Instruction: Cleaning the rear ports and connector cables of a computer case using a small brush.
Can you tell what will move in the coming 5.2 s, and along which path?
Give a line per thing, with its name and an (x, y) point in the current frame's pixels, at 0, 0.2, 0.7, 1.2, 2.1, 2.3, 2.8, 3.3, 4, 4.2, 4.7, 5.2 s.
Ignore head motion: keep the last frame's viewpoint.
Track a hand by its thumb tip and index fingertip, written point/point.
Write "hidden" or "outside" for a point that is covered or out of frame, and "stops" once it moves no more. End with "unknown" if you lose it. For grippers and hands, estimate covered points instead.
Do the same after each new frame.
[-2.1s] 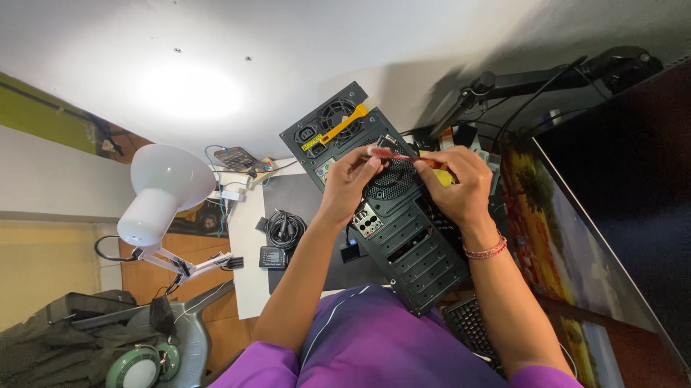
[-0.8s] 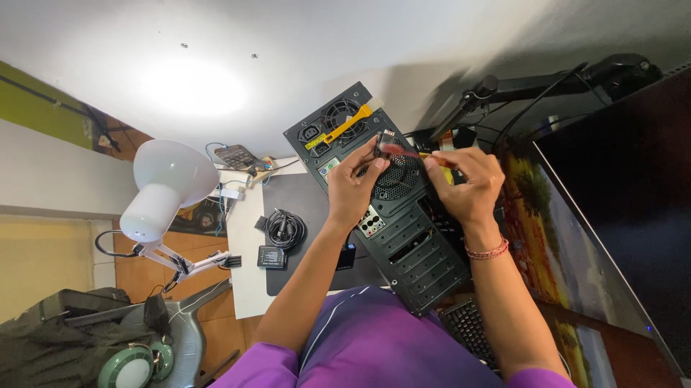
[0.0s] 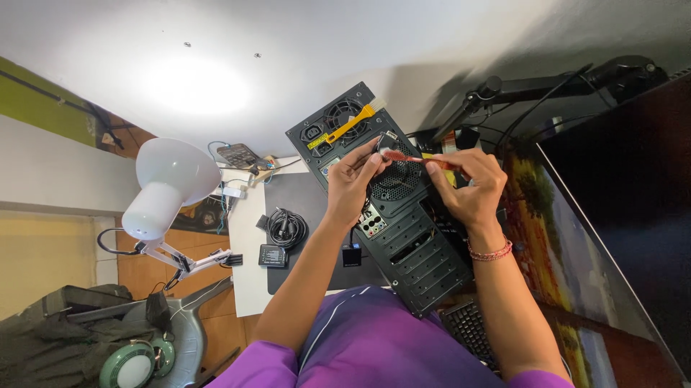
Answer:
red toothbrush: (430, 162) (434, 156) (430, 158) (427, 164) (428, 163) (430, 163) (430, 162) (431, 160) (432, 160) (431, 162) (434, 162) (441, 153)
right hand: (431, 162)/(437, 157) (436, 158)/(444, 153) (430, 161)/(439, 154) (427, 166)/(435, 161) (429, 166)/(437, 162) (431, 164)/(438, 160) (429, 164)/(438, 160) (429, 161)/(437, 155) (431, 160)/(438, 154) (430, 163)/(435, 156) (437, 161)/(442, 157) (446, 152)/(451, 151)

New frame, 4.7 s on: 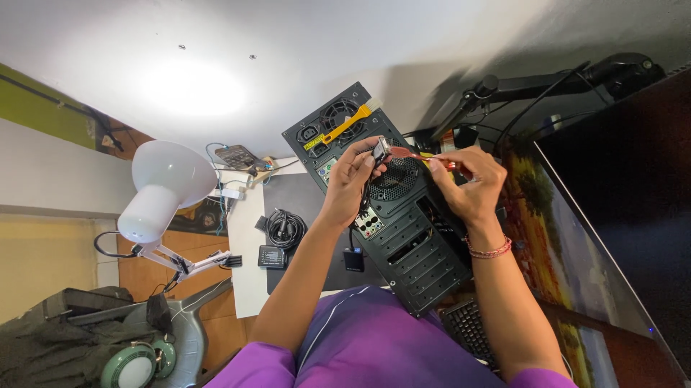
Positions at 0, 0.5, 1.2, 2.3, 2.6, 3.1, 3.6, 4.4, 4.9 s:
red toothbrush: (431, 161) (438, 152) (429, 160) (429, 163) (432, 159) (435, 157) (445, 137) (463, 128) (442, 133)
left hand: (372, 158)/(381, 141) (373, 159)/(380, 141) (385, 163)/(380, 151) (384, 165)/(379, 158) (384, 166)/(378, 158) (385, 163)/(378, 156) (385, 164)/(381, 149) (395, 168)/(386, 141) (383, 167)/(376, 135)
right hand: (434, 160)/(439, 156) (443, 150)/(448, 150) (427, 161)/(434, 156) (427, 165)/(436, 160) (432, 160)/(441, 155) (433, 157)/(442, 153) (450, 141)/(456, 138) (497, 121)/(495, 111) (455, 123)/(469, 112)

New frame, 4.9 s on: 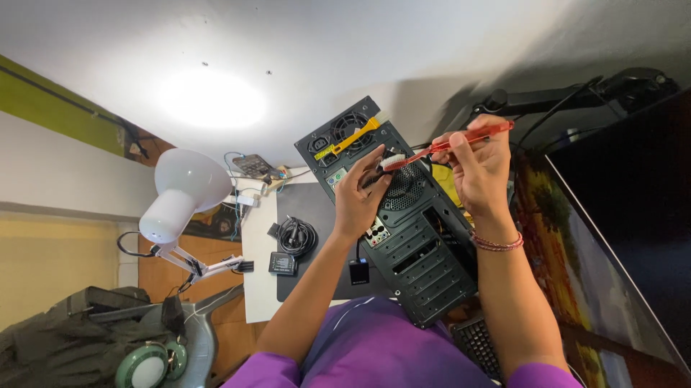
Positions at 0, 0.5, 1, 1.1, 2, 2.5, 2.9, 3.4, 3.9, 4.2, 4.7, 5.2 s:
red toothbrush: (446, 144) (439, 147) (473, 135) (460, 144) (430, 137) (431, 145) (441, 158) (445, 158) (440, 157) (439, 156) (435, 158) (432, 161)
black VGA adapter cable: (379, 171) (382, 171) (388, 162) (388, 163) (387, 165) (391, 164) stops
left hand: (388, 177)/(381, 146) (388, 179)/(384, 147) (399, 182)/(386, 149) (399, 179)/(386, 150) (396, 179)/(386, 155) (399, 172)/(392, 153) stops
right hand: (459, 135)/(473, 125) (442, 136)/(443, 138) (526, 122)/(495, 124) (508, 123)/(473, 130) (431, 152)/(422, 132) (433, 150)/(423, 137) (431, 158)/(431, 150) (437, 157)/(440, 152) (434, 160)/(438, 148) (429, 160)/(437, 148) (426, 162)/(433, 150) (422, 164)/(430, 154)

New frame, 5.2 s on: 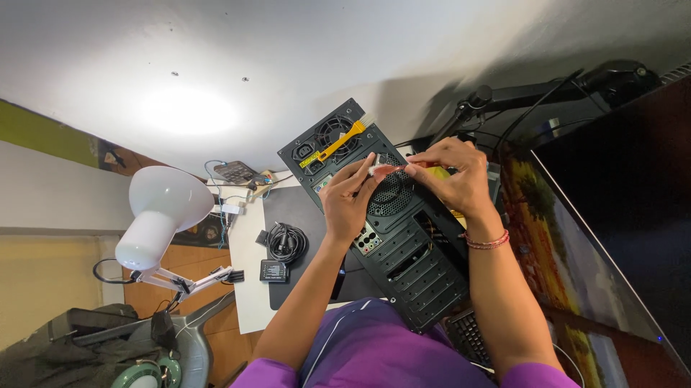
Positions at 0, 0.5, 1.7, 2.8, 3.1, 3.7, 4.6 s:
left hand: (381, 175)/(374, 155) (380, 176)/(375, 156) (377, 176)/(378, 158) (381, 178)/(381, 159) stops
right hand: (407, 169)/(414, 158) (411, 166)/(416, 155) (410, 166)/(414, 154) (415, 157)/(418, 154) (413, 158)/(416, 156) (406, 162)/(410, 158) (417, 159)/(422, 155)

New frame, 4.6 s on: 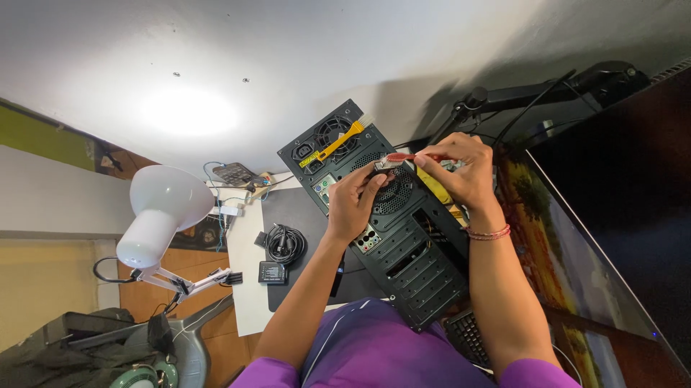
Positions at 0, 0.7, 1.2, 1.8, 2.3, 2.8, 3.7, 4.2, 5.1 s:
red toothbrush: (426, 157) (433, 142) (431, 159) (376, 208) (468, 164) (451, 136) (436, 135) (355, 166) (359, 169)
black VGA adapter cable: (381, 166) (367, 158) (362, 159) (347, 214) (376, 156) (402, 188) (401, 197) stops
left hand: (383, 177)/(384, 159) (368, 169)/(373, 162) (365, 171)/(369, 153) (343, 156)/(339, 134) (342, 153)/(313, 139) (395, 205)/(401, 191) (405, 219)/(403, 190) (406, 221)/(405, 194) (404, 215)/(401, 186)
right hand: (417, 159)/(422, 155) (432, 144)/(431, 135) (421, 175)/(421, 174) (353, 247)/(379, 231) (440, 171)/(442, 170) (434, 150)/(455, 155) (440, 145)/(433, 149) (363, 162)/(360, 162) (349, 144)/(354, 140)

